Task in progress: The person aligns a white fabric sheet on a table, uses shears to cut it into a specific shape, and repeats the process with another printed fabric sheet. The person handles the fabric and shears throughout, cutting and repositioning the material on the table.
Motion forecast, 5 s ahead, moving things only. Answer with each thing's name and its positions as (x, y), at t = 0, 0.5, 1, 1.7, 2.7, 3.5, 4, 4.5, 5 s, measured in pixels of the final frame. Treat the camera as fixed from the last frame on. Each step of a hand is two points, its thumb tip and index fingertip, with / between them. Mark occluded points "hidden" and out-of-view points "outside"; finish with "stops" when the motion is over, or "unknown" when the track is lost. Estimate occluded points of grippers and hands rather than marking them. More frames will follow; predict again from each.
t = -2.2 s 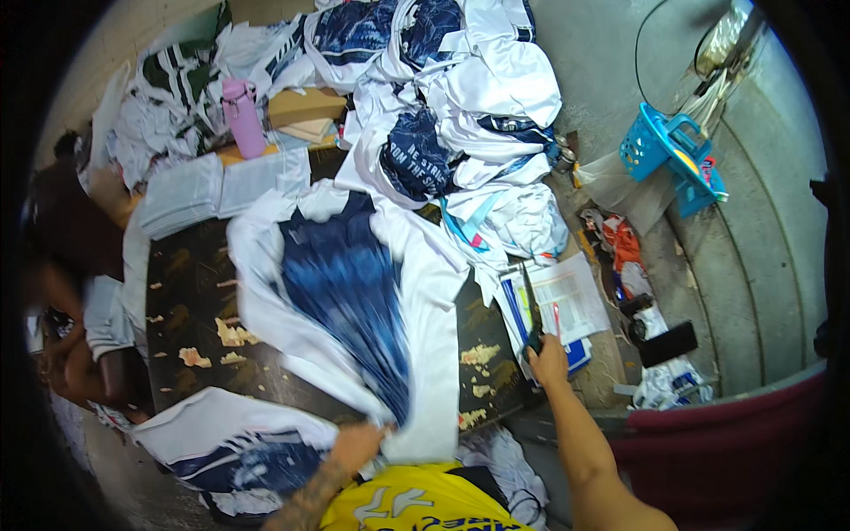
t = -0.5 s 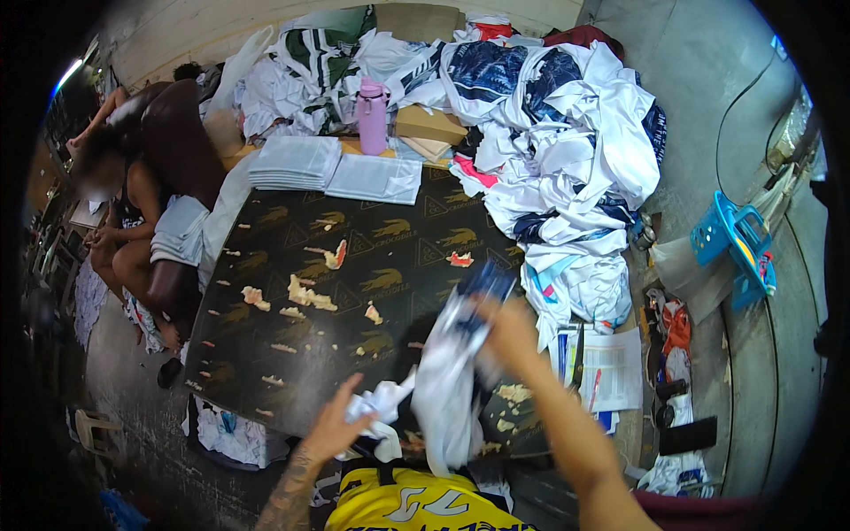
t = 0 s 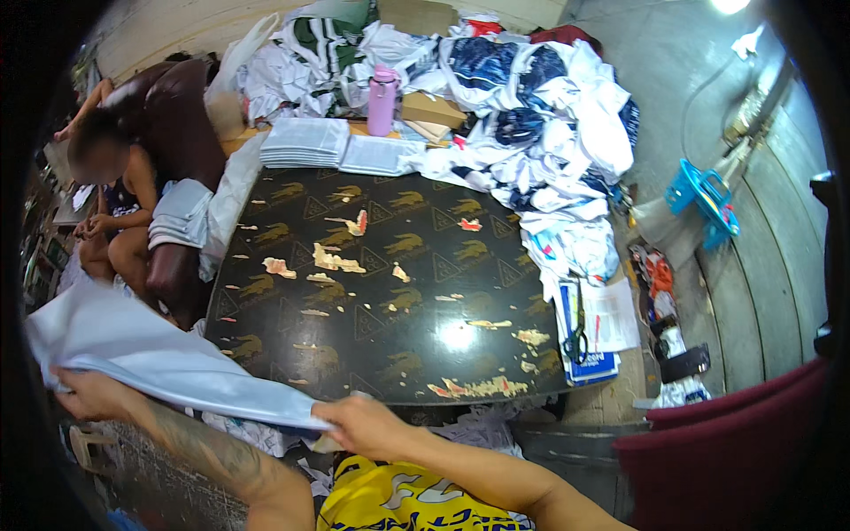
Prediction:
white fabric sheet with navy SISON 8 jersey print: (179, 365) (365, 335) (370, 342) (371, 303) (367, 331) (372, 318) (371, 325) (370, 304) (372, 310)
left hand: (66, 320)/(69, 316) (268, 344)/(245, 321) (278, 251)/(260, 232) (275, 314)/(268, 302) (175, 349)/(174, 340) (248, 221)/(240, 222) (256, 244)/(238, 223) (433, 409)/(445, 396) (388, 322)/(369, 292)
right hand: (329, 431)/(321, 419) (523, 389)/(533, 377) (472, 268)/(485, 246) (494, 312)/(498, 322) (583, 364)/(590, 355) (514, 245)/(517, 254) (512, 252)/(518, 253) (496, 371)/(504, 372) (542, 366)/(547, 372)

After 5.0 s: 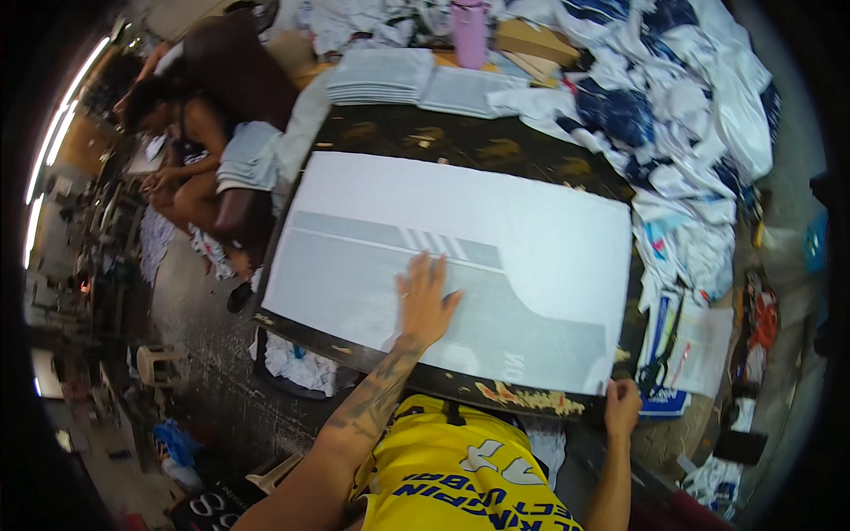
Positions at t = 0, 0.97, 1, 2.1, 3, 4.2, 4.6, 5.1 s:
white fabric sheet with navy PHANTOM jersey print: (608, 115) (608, 115) (608, 115) (596, 109) (745, 167) (406, 411) (352, 360) (364, 381)
left hand: (456, 295)/(438, 258) (324, 225)/(313, 197) (323, 227)/(312, 199) (410, 322)/(412, 315) unknown
right hand: (611, 382)/(614, 389) (555, 343)/(561, 350) (563, 353)/(570, 358) (620, 110)/(626, 99) unknown

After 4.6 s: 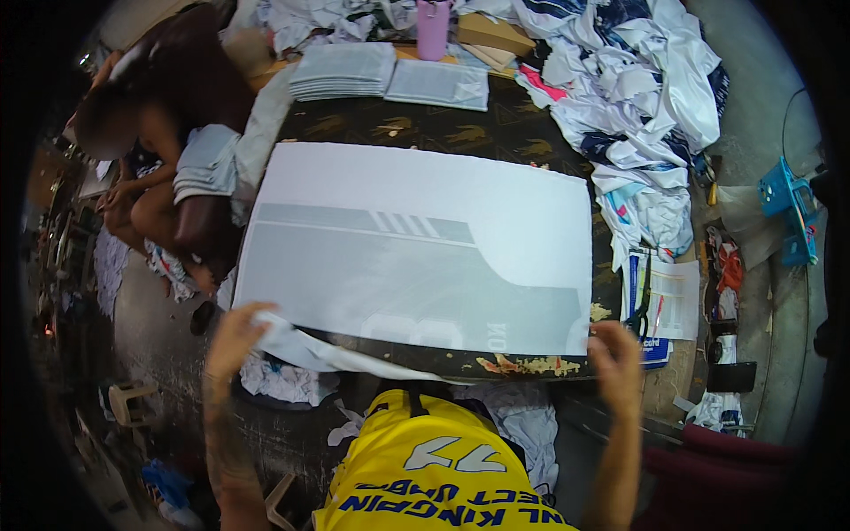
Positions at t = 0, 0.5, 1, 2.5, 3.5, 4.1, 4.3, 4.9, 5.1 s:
white fabric sheet with navy PHANTOM jersey print: (345, 358) (369, 372) (426, 325) (397, 293) (371, 349) (424, 264) (413, 266) (422, 264) (423, 265)
left hand: (272, 328)/(272, 307) (152, 289)/(140, 257) (127, 246)/(124, 244) (254, 377)/(258, 387) (161, 365)/(142, 356) (263, 175)/(254, 175) (266, 171)/(255, 170) (341, 199)/(327, 178) (459, 263)/(464, 232)
right hand: (581, 348)/(588, 328) (530, 403)/(530, 384) (706, 321)/(704, 316) (521, 428)/(524, 425) (624, 424)/(635, 404) (611, 224)/(610, 229) (589, 220)/(595, 230) (578, 258)/(587, 255) (574, 336)/(583, 340)

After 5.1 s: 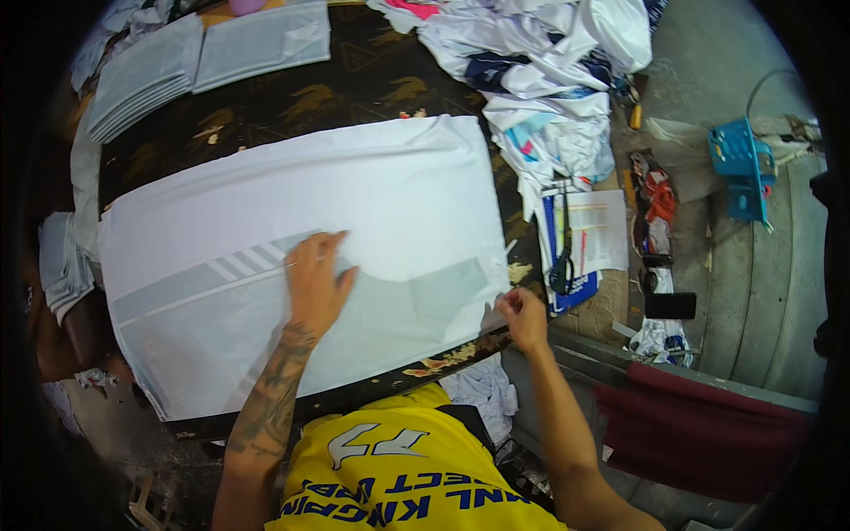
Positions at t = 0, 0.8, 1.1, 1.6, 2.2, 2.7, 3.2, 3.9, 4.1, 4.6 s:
white fabric sheet with navy PHANTOM jersey print: (305, 272) (288, 263) (268, 274) (272, 263) (276, 264) (269, 273) (279, 273) (311, 259) (324, 272) (360, 260)
left hand: (345, 270)/(338, 235) (184, 412)/(169, 421) (163, 392)/(160, 399) (165, 389)/(159, 392) (140, 292)/(130, 280) (151, 385)/(153, 391) (149, 402)/(145, 398) (247, 335)/(236, 325) (425, 260)/(432, 242) (453, 177)/(455, 176)
right hand: (496, 299)/(506, 298) (512, 296)/(523, 305) (524, 285)/(534, 296) (529, 283)/(537, 294) (530, 295)/(539, 306) (537, 292)/(546, 290) (549, 284)/(553, 291) (508, 312)/(511, 306) (478, 329)/(480, 314) (505, 324)/(511, 332)

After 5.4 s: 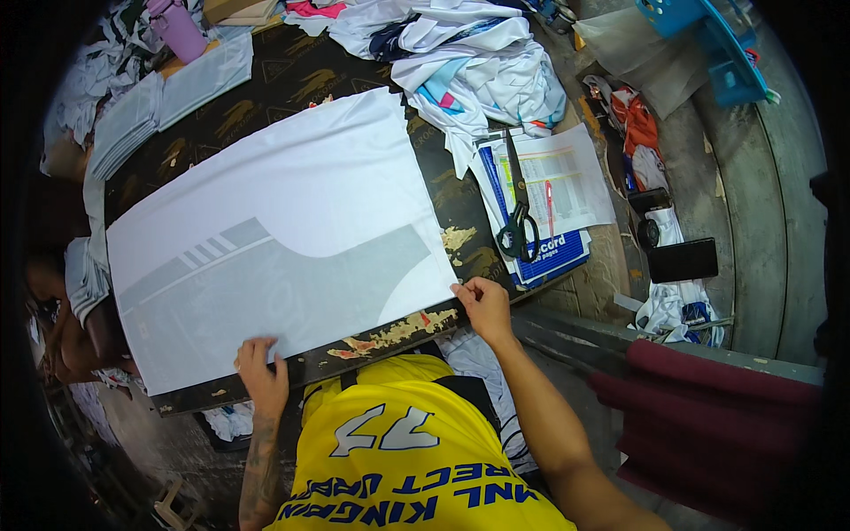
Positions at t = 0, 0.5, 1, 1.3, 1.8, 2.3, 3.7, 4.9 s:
large shears with dark green handles: (518, 206) (518, 206) (518, 206) (518, 206) (518, 206) (518, 206) (439, 343) (389, 330)
white fabric sheet with navy PHANTOM jersey print: (286, 246) (278, 246) (271, 266) (264, 258) (242, 266) (251, 260) (323, 236) (315, 235)
left hand: (277, 354)/(272, 341) (376, 165)/(367, 133) (195, 291)/(167, 279) (149, 253)/(140, 245) (170, 396)/(169, 399) (171, 387)/(158, 385) (402, 321)/(403, 315) (361, 308)/(382, 307)
right hand: (455, 285)/(468, 297) (452, 297)/(461, 298) (387, 232)/(385, 218) (300, 182)/(288, 167) (342, 350)/(361, 358) (415, 306)/(431, 308) (431, 403)/(441, 387) (337, 345)/(338, 369)

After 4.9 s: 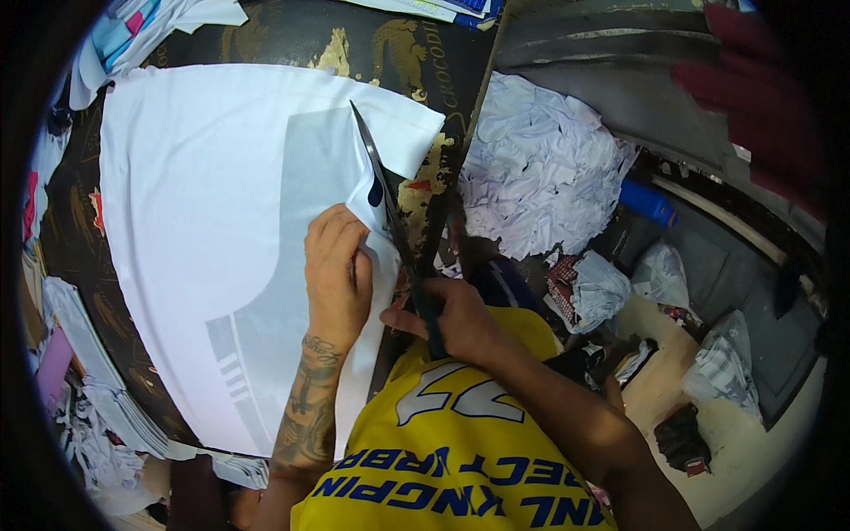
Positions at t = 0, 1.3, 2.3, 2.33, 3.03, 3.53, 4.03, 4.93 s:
large shears with dark green handles: (401, 239) (433, 117) (322, 33) (322, 33) (306, 85) (308, 112) (331, 183) (279, 294)
white fabric sheet with navy PHANTOM jersey print: (246, 246) (257, 257) (288, 246) (290, 245) (289, 251) (290, 257) (279, 311) (257, 322)
left hand: (352, 254)/(365, 228) (387, 218)/(374, 170) (437, 128)/(383, 123) (437, 127)/(382, 122) (430, 126)/(375, 122) (431, 124)/(377, 119) (420, 239)/(400, 234) (441, 299)/(429, 272)
right hand: (379, 321)/(409, 317) (503, 170)/(544, 133) outside outside (382, 26)/outside (390, 64)/(360, 7) (429, 171)/(409, 99) (367, 320)/(396, 267)

